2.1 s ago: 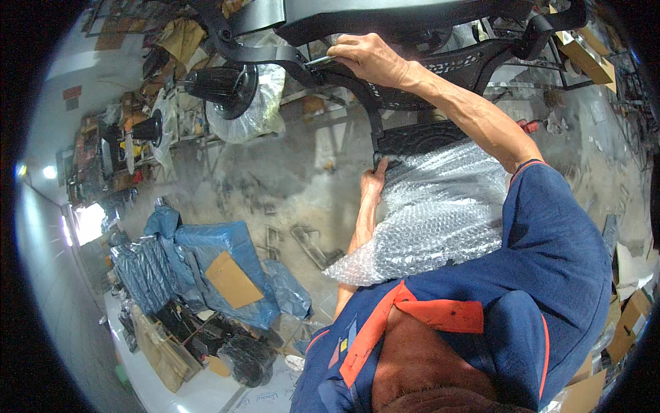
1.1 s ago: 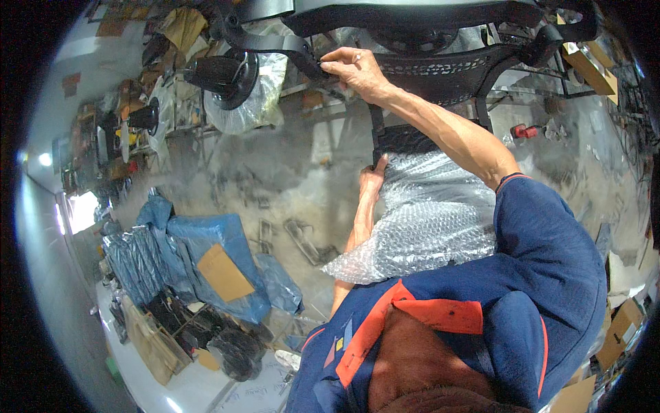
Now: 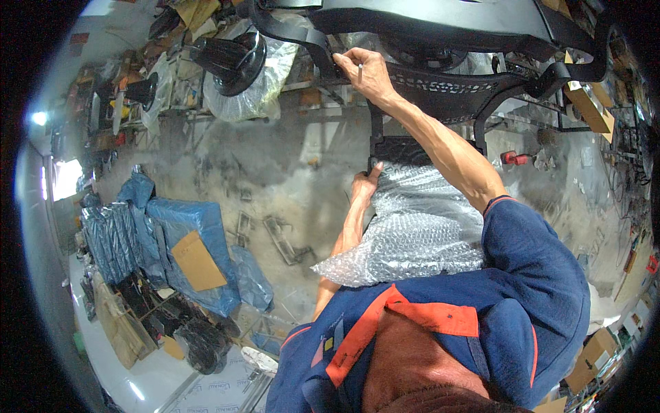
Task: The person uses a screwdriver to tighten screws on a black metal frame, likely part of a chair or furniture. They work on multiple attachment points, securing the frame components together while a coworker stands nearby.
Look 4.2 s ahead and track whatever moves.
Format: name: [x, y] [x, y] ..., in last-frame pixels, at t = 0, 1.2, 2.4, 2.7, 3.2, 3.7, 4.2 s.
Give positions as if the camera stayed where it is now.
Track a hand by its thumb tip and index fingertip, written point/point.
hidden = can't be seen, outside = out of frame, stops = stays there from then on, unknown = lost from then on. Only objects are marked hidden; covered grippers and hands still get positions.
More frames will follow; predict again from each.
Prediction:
silver metal screwdriver: [358, 68] [359, 69] [360, 66] [355, 55] [357, 56] [352, 64] [349, 60]
right hand: [336, 60]/[342, 64] [337, 58]/[341, 63] [340, 55]/[345, 64] [339, 56]/[342, 69] [370, 60]/[367, 62] [367, 69]/[365, 65] [364, 59]/[361, 56]

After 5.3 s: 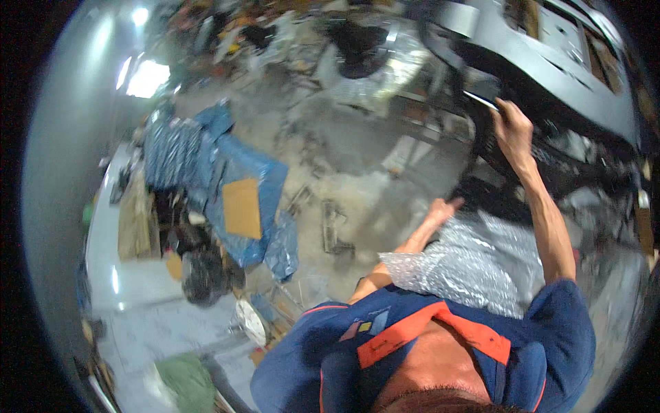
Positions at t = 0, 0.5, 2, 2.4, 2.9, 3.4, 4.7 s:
right hand: [492, 108]/[496, 102] [487, 103]/[490, 105] [487, 93]/[482, 108] [487, 105]/[496, 104] [485, 107]/[487, 103] [488, 99]/[490, 100] [489, 113]/[488, 117]

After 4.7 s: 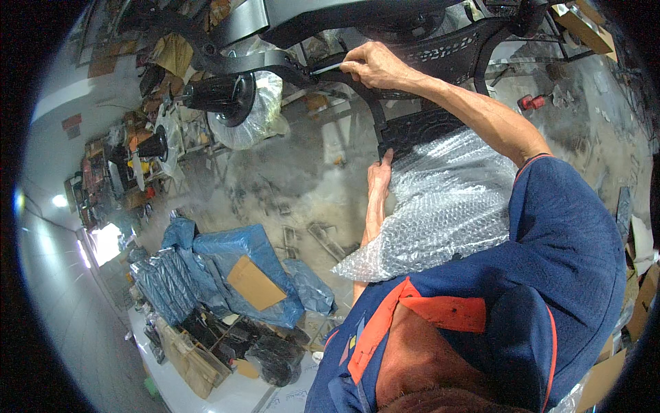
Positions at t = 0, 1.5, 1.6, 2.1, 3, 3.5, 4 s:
right hand: [342, 66]/[347, 69] [338, 54]/[351, 58] [339, 50]/[350, 55] [341, 63]/[343, 52] [345, 55]/[355, 62] [346, 58]/[351, 52] [345, 62]/[352, 64]

